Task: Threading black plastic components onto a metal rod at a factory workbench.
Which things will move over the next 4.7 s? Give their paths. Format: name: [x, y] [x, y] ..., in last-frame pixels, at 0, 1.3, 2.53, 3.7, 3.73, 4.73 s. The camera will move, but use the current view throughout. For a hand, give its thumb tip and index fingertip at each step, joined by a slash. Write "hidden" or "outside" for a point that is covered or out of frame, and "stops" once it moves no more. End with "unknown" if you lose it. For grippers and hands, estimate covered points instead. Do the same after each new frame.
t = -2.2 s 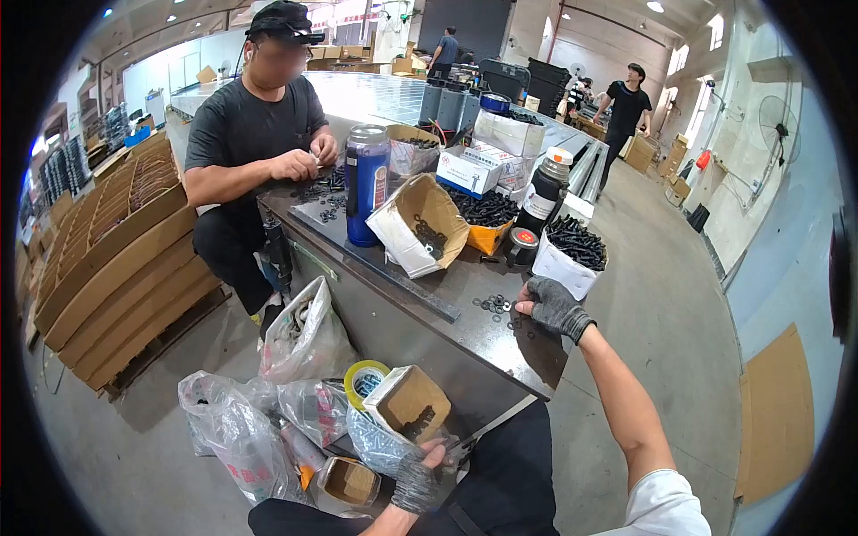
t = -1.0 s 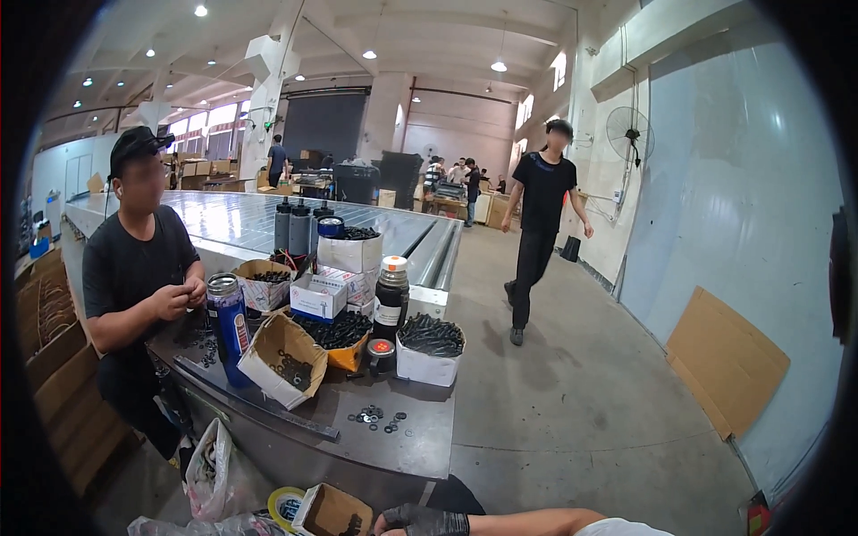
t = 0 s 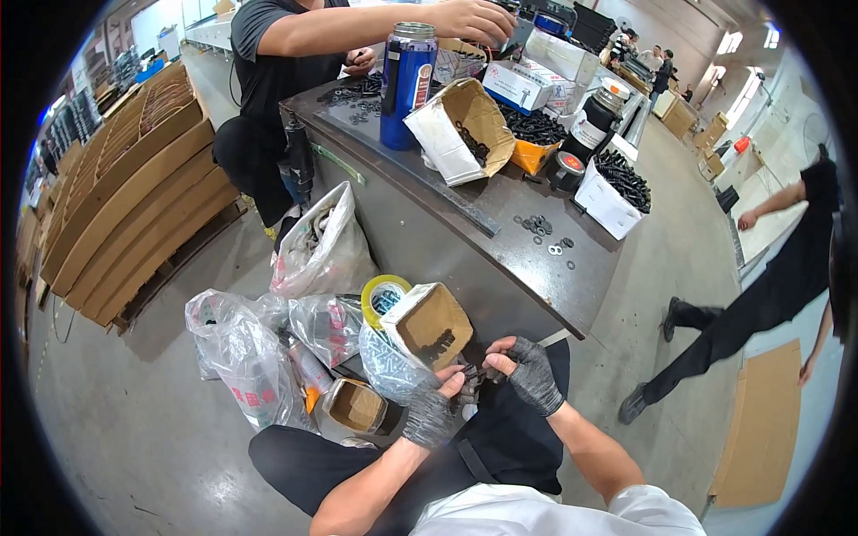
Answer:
right hand: [491, 360]/[490, 353] [479, 356]/[475, 354] [577, 258]/[576, 245] [568, 336]/[578, 322] [568, 336]/[576, 324] [489, 366]/[484, 359]

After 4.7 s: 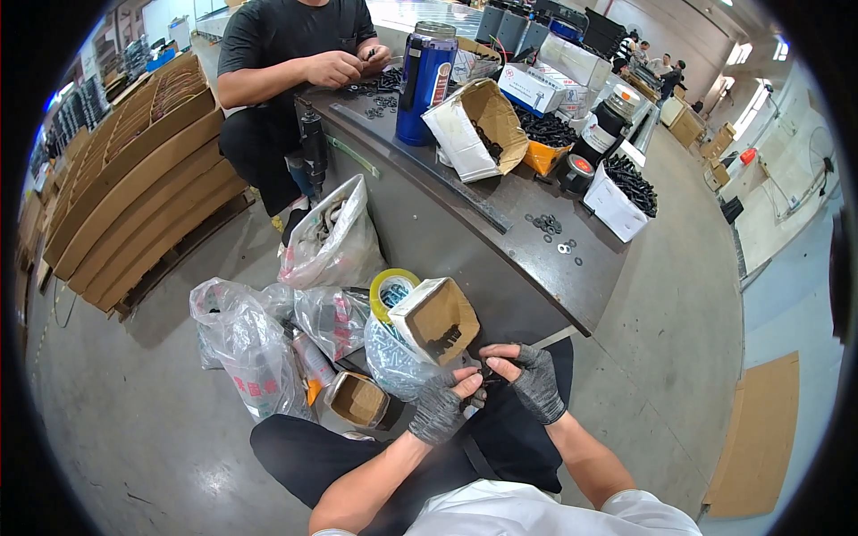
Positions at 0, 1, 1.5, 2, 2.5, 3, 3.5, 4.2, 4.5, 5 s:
bunch of black bolts: [480, 387] [470, 380] hidden hidden hidden [487, 390] [472, 389] [453, 388] [456, 384] [478, 402]
black bolt with washers: [488, 374] [481, 368] [485, 363] [479, 352] [487, 357] [491, 380] [476, 391] [434, 350] [440, 342] hidden
left hand: [477, 377]/[482, 371] [468, 369]/[473, 361] [476, 360]/[480, 352] [474, 352]/[479, 342] [480, 355]/[485, 348] [488, 383]/[494, 370] [477, 394]/[478, 386] [442, 370]/[452, 375] [447, 368]/[456, 369] [474, 389]/[479, 393]
right hand: [495, 363]/[490, 355] [501, 367]/[493, 364] [491, 361]/[491, 353] [495, 353]/[486, 348] [494, 363]/[490, 348] [498, 380]/[497, 371] [488, 388]/[484, 378] [450, 356]/[439, 343] [457, 354]/[444, 337] [564, 263]/[561, 245]

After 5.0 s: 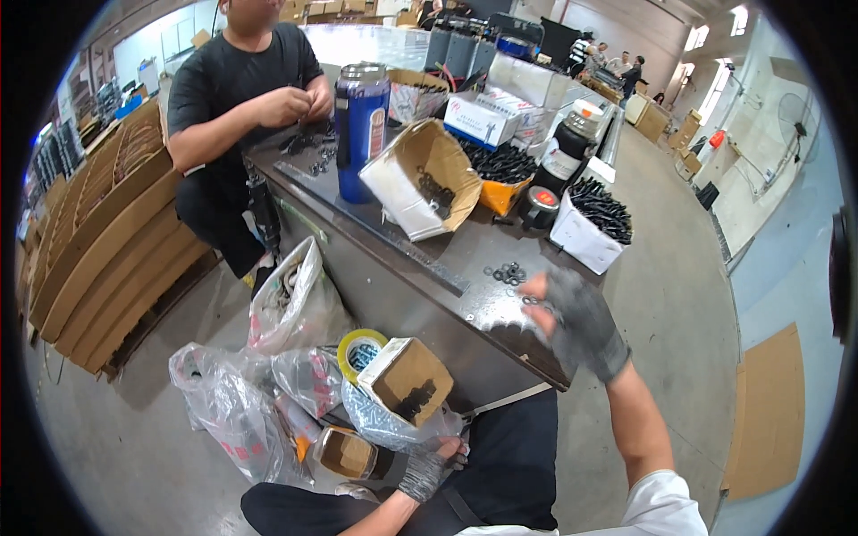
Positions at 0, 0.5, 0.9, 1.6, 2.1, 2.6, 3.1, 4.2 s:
bunch of black bolts: [460, 454] [460, 451] [463, 451] [463, 456] [466, 456] [460, 452] [432, 442] [444, 448]
left hand: [454, 442]/[461, 445] [456, 443]/[462, 443] [460, 444]/[461, 447] [462, 446]/[469, 448] [466, 446]/[467, 448] [463, 446]/[466, 429] [426, 429]/[427, 424] [440, 435]/[444, 422]
right hand: [529, 318]/[524, 300] [497, 279]/[493, 268] [501, 225]/[499, 219] [557, 260]/[553, 247] [546, 260]/[547, 251] [532, 359]/[523, 338] [443, 438]/[438, 425] [462, 442]/[453, 432]

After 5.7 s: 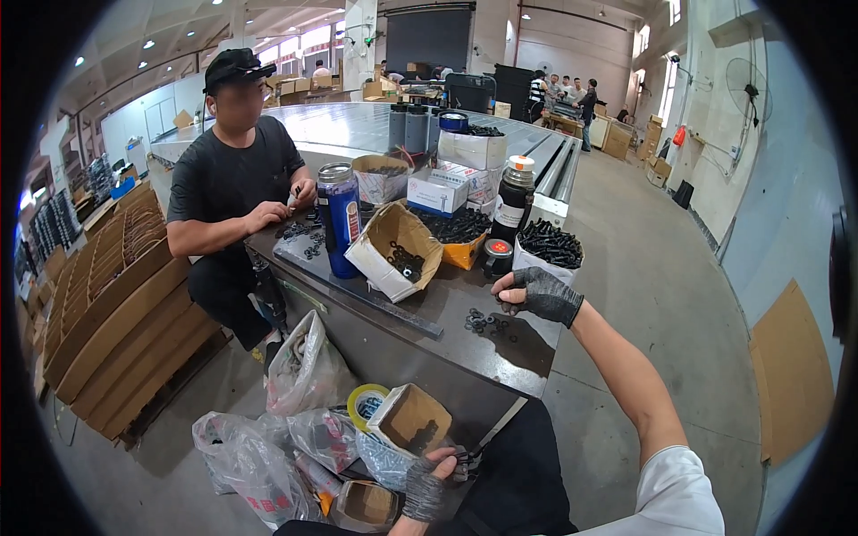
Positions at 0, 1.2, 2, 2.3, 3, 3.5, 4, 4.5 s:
bunch of black bolts: [464, 462] [449, 459] [446, 465] [446, 463] [451, 469] [448, 464] hidden hidden
left hand: [452, 459]/[454, 451] [439, 452]/[438, 445] [433, 452]/[440, 448] [434, 451]/[445, 446] [444, 459]/[449, 448] [442, 452]/[444, 440] stops
right hand: [502, 296]/[496, 297] [462, 447]/[454, 444] [446, 458]/[440, 445] [450, 454]/[446, 437] [455, 459]/[451, 448] [454, 455]/[448, 444] [417, 273]/[413, 249] [401, 277]/[393, 263]

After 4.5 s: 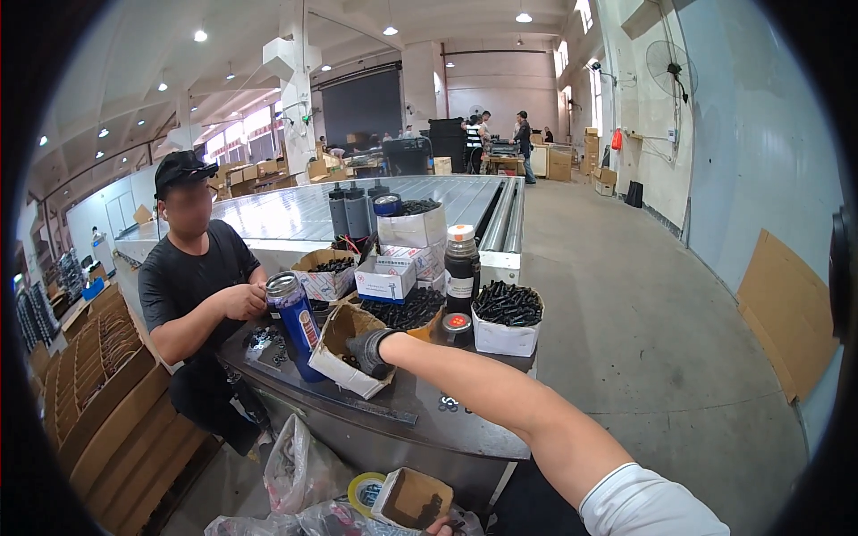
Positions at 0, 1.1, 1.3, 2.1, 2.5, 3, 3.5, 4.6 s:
handful of black washers: [354, 359] [373, 350] [440, 386] [447, 396] stops
right hand: [368, 370]/[358, 356] [382, 358]/[372, 354] [440, 385]/[431, 383] [470, 389]/[467, 381] [470, 393]/[468, 385] [468, 398]/[459, 391] [459, 391]/[449, 385] [467, 505]/[467, 502]

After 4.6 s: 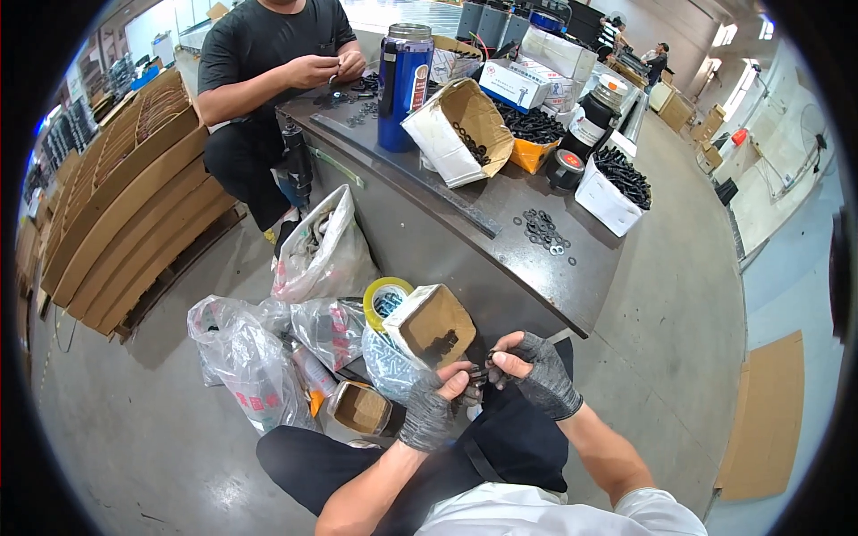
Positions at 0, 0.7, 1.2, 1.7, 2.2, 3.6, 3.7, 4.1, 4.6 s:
bunch of black bolts: [475, 379] [469, 381] [470, 385] [469, 384] [472, 385] [457, 398] [458, 393] [455, 388] [455, 383]
black bolt with washers: [480, 371] [475, 365] [477, 369] [476, 372] [478, 371] [459, 351] [448, 339] stops
left hand: [465, 375]/[472, 366] [462, 369]/[470, 364] [464, 370]/[473, 365] [462, 371]/[471, 368] [465, 370]/[473, 363] [450, 390]/[452, 381] [446, 386]/[447, 378] [438, 375]/[442, 378] [438, 372]/[443, 374]
right hand: [500, 358]/[499, 354] [489, 361]/[489, 354] [489, 363]/[489, 359] [491, 371]/[487, 362] [494, 369]/[490, 359] [473, 355]/[465, 345] [462, 344]/[452, 334] [458, 346]/[444, 336] [454, 345]/[443, 332]

